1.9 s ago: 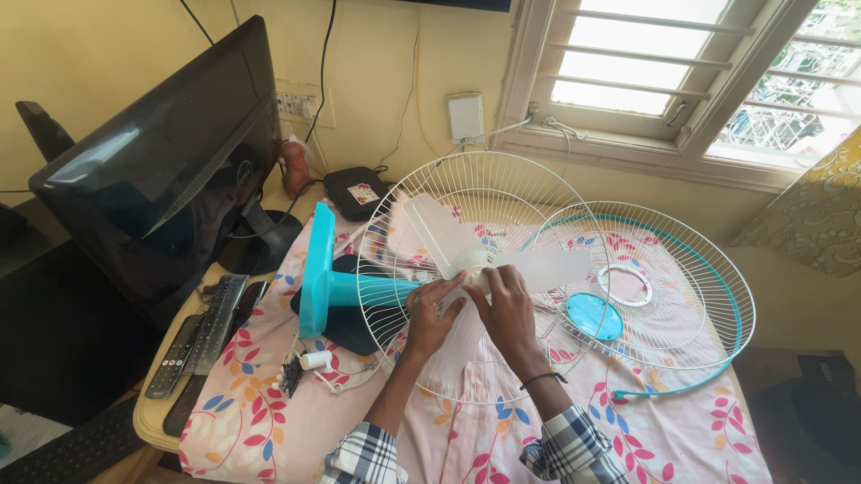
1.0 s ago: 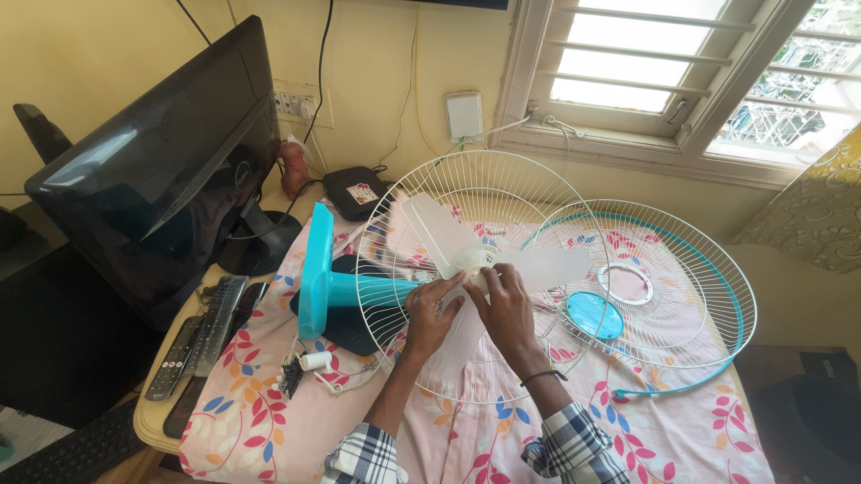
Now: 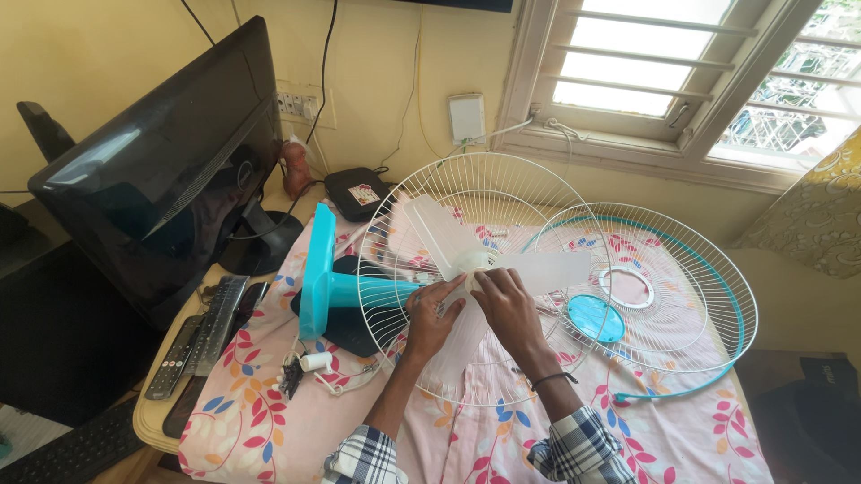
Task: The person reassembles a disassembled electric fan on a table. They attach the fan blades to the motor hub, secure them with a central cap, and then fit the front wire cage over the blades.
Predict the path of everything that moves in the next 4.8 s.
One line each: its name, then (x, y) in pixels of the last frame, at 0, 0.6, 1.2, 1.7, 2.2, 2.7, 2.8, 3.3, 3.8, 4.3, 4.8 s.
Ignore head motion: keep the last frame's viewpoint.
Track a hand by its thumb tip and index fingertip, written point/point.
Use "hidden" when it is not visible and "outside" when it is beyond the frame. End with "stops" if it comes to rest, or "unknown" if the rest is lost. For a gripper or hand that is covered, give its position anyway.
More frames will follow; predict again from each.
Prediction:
left hand: (465, 304)/(464, 276) (465, 304)/(464, 276) (466, 304)/(464, 278) (466, 305)/(464, 277) (437, 297)/(432, 276) (388, 321)/(353, 304) (390, 319)/(361, 303) (395, 318)/(388, 304) stops
right hand: (471, 293)/(476, 271) (472, 293)/(476, 272) (468, 289)/(486, 271) (489, 301)/(468, 280) (480, 281)/(490, 272) (477, 295)/(472, 273) (489, 298)/(468, 277) (507, 275)/(512, 265) (485, 302)/(473, 280) (493, 281)/(500, 259) (472, 290)/(482, 277)

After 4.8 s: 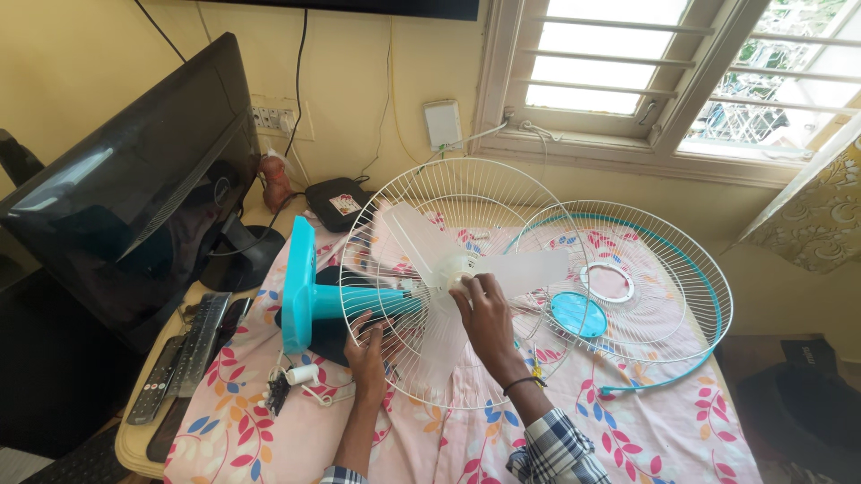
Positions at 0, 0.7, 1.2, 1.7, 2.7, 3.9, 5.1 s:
left hand: (379, 326)/(372, 312) (375, 329)/(356, 313) (373, 329)/(356, 313) (369, 329)/(347, 315) (439, 278)/(432, 273) stops
right hand: (452, 291)/(462, 278) (467, 291)/(463, 270) (450, 283)/(469, 282) (458, 295)/(454, 276) (448, 284)/(468, 282) (448, 278)/(475, 288) (476, 292)/(471, 277)

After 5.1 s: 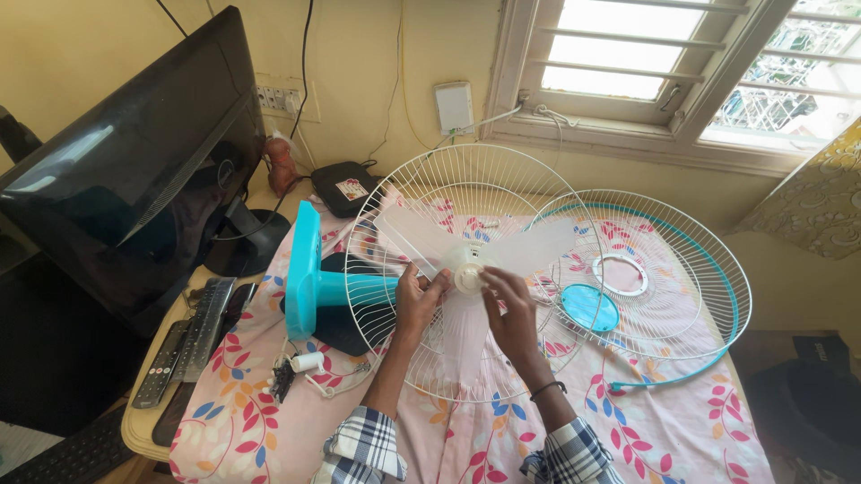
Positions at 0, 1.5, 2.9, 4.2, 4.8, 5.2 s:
right hand: (485, 287)/(480, 271) (472, 285)/(467, 261) (489, 272)/(489, 263) (463, 286)/(481, 268) (471, 291)/(469, 273) (498, 272)/(496, 262)

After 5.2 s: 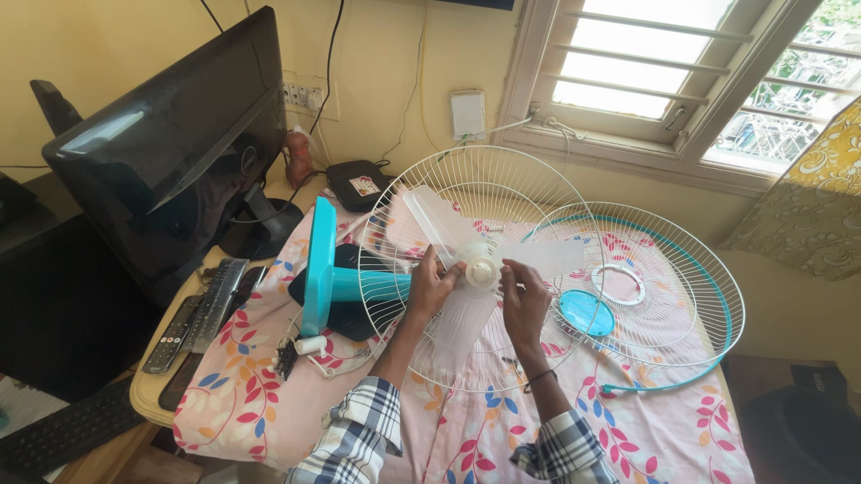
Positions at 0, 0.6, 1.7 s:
right hand: (503, 268)/(501, 259) (470, 273)/(485, 270) (485, 267)/(497, 271)

